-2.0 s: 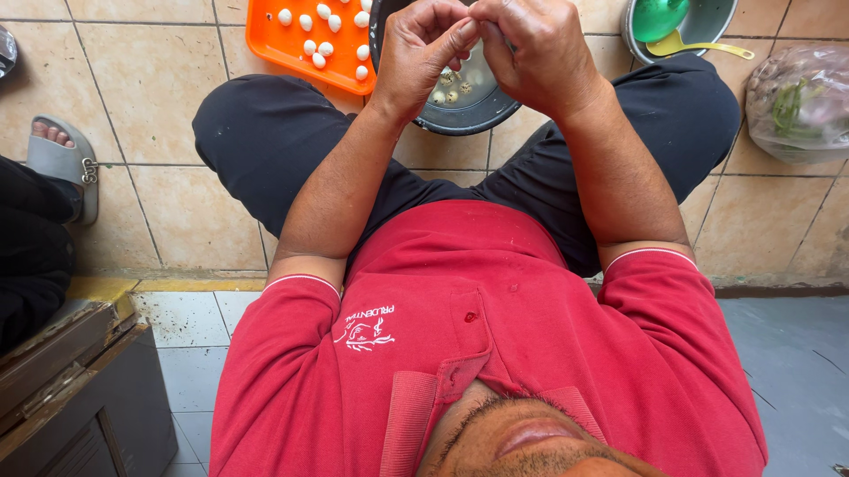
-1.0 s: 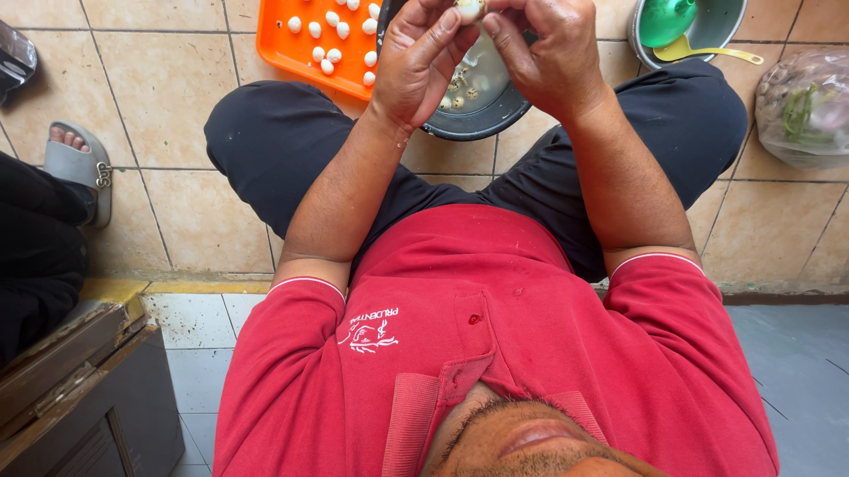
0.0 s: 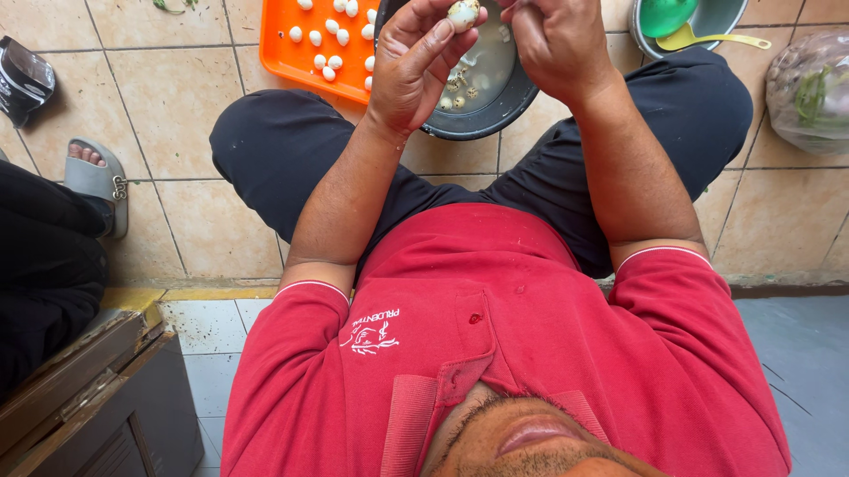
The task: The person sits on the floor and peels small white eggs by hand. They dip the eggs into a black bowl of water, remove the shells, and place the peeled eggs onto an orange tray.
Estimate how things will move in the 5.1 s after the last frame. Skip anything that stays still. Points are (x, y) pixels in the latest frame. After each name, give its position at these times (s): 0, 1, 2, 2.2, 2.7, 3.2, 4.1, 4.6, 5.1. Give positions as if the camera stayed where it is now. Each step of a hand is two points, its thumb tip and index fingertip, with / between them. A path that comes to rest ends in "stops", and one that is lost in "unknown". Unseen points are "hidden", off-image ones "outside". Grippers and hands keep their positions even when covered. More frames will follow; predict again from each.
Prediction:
small white quail egg: (463, 15) (450, 6) (476, 14) (481, 16) (455, 11) (463, 28) (468, 30) (491, 20) (456, 15)
left hand: (445, 29)/(452, 1) (430, 9)/outside (477, 27)/(483, 10) (469, 17)/outside (461, 28)/outside (475, 46)/(469, 8) (476, 51)/(474, 5) (496, 15)/outside (454, 6)/outside
right hand: (515, 1)/(503, 11) (492, 16)/(492, 16) (490, 18)/(486, 7) (495, 2)/outside outside (484, 30)/(481, 18) (483, 15)/(485, 11) (505, 5)/(507, 2) (484, 32)/(485, 15)

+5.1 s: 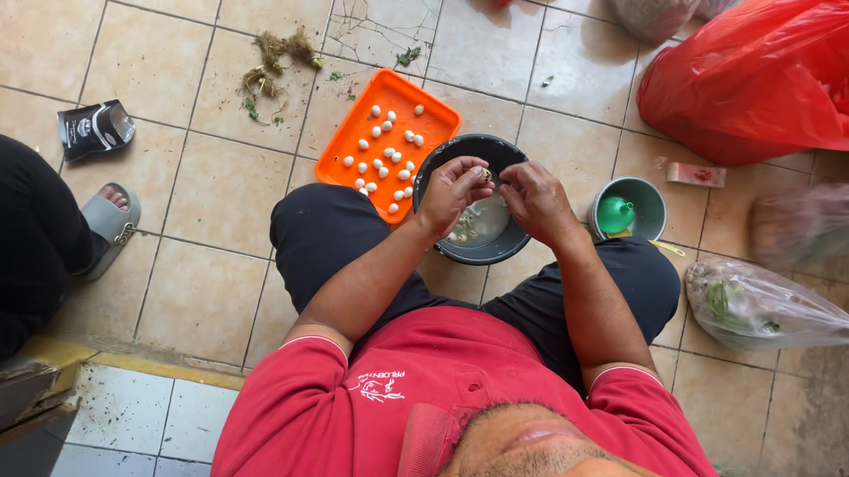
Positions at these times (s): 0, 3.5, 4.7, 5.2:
small white quail egg: (483, 175) (500, 173) (500, 174) hidden
left hand: (480, 171)/(488, 165) (489, 181)/(498, 174) (496, 191)/(493, 174) unknown
right hand: (502, 188)/(505, 178) (526, 179)/(518, 186) (513, 183)/(508, 180) (503, 197)/(497, 201)

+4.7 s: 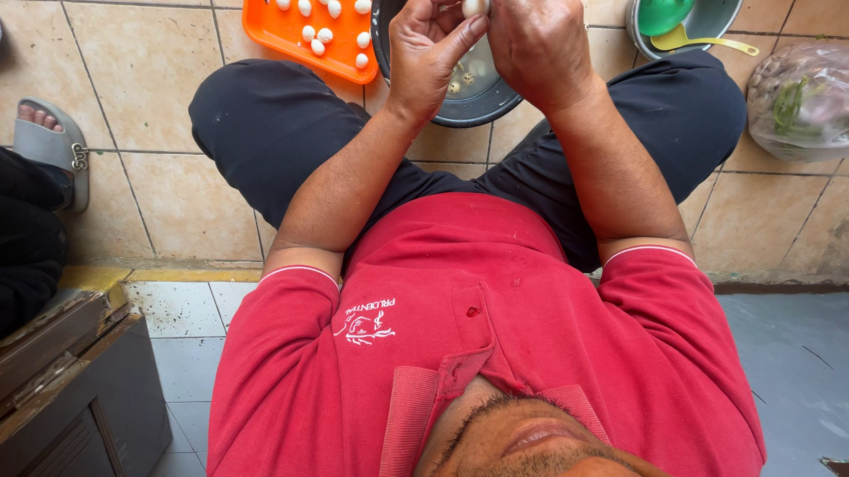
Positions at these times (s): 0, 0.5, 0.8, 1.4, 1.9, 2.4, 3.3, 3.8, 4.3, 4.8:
small white quail egg: (475, 7) hidden hidden hidden (347, 23) stops
right hand: (503, 6)/(493, 4) (496, 22)/(488, 30) (498, 42)/(490, 23) (458, 6)/(455, 2) (463, 24)/(459, 5) (448, 29)/(449, 10) (412, 53)/(410, 31) (405, 81)/(399, 61) (402, 81)/(393, 60) (390, 68)/(385, 45)

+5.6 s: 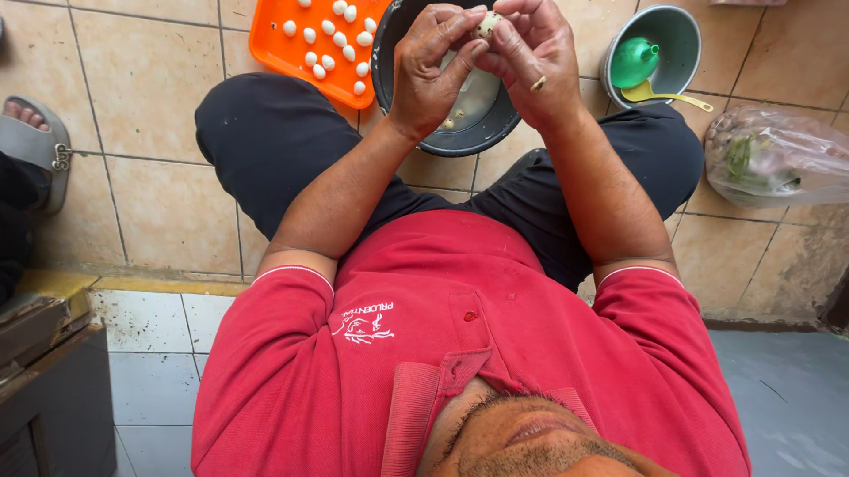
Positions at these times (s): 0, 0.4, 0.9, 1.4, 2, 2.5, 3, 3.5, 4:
small white quail egg: (488, 25) (479, 32) (488, 24) (497, 16) (483, 32) (479, 35) (471, 32) (471, 24) (475, 38)
left hand: (482, 47)/(482, 13) (472, 48)/(474, 22) (499, 89)/(507, 58) (467, 76)/(473, 49) (472, 43)/(479, 20) (474, 53)/(477, 24) (457, 37)/(466, 20) (466, 43)/(471, 12) (474, 54)/(473, 26)
right hand: (502, 29)/(499, 12) (489, 33)/(485, 26) (487, 19)/(488, 37) (506, 12)/(501, 8) (479, 49)/(488, 20) (483, 47)/(487, 28) (486, 46)/(487, 32) (486, 36)/(489, 28) (493, 41)/(495, 33)

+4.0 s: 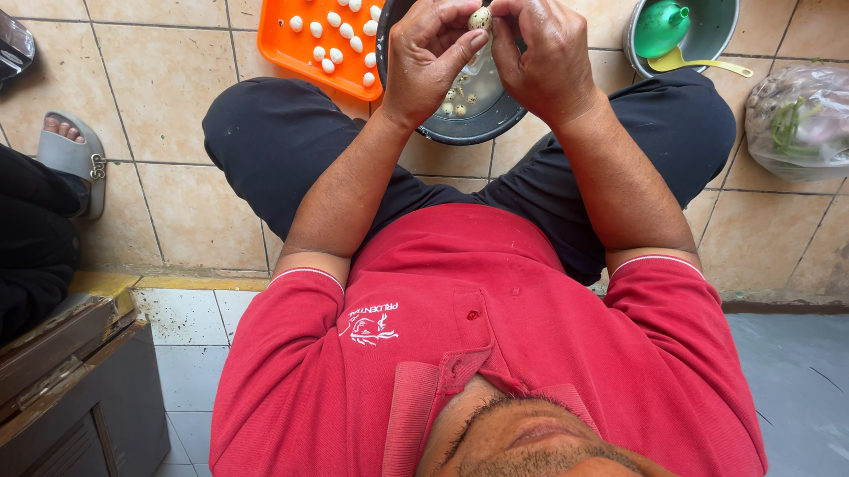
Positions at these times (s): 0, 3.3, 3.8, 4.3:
left hand: (481, 37)/(478, 7) (479, 38)/(473, 7) (482, 40)/(474, 16) (460, 22)/(472, 4)

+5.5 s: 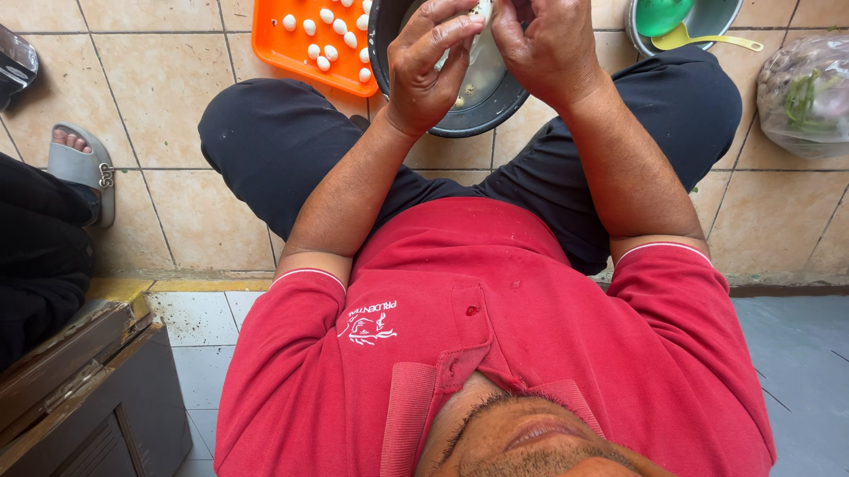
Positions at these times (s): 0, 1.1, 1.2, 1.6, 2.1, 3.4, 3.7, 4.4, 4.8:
small white quail egg: (480, 11) (473, 6) (471, 6) outside (456, 5) (459, 7) (461, 10) (475, 15) (470, 11)
left hand: (471, 36)/(479, 23) (449, 15)/outside (450, 14)/outside (436, 1)/outside (452, 16)/outside (433, 2)/outside (442, 6)/(457, 3) (482, 36)/outside (472, 23)/(476, 0)
right hand: (496, 2)/(497, 3) outside outside outside (469, 9)/outside outside (481, 18)/(477, 6) outside outside/(493, 1)

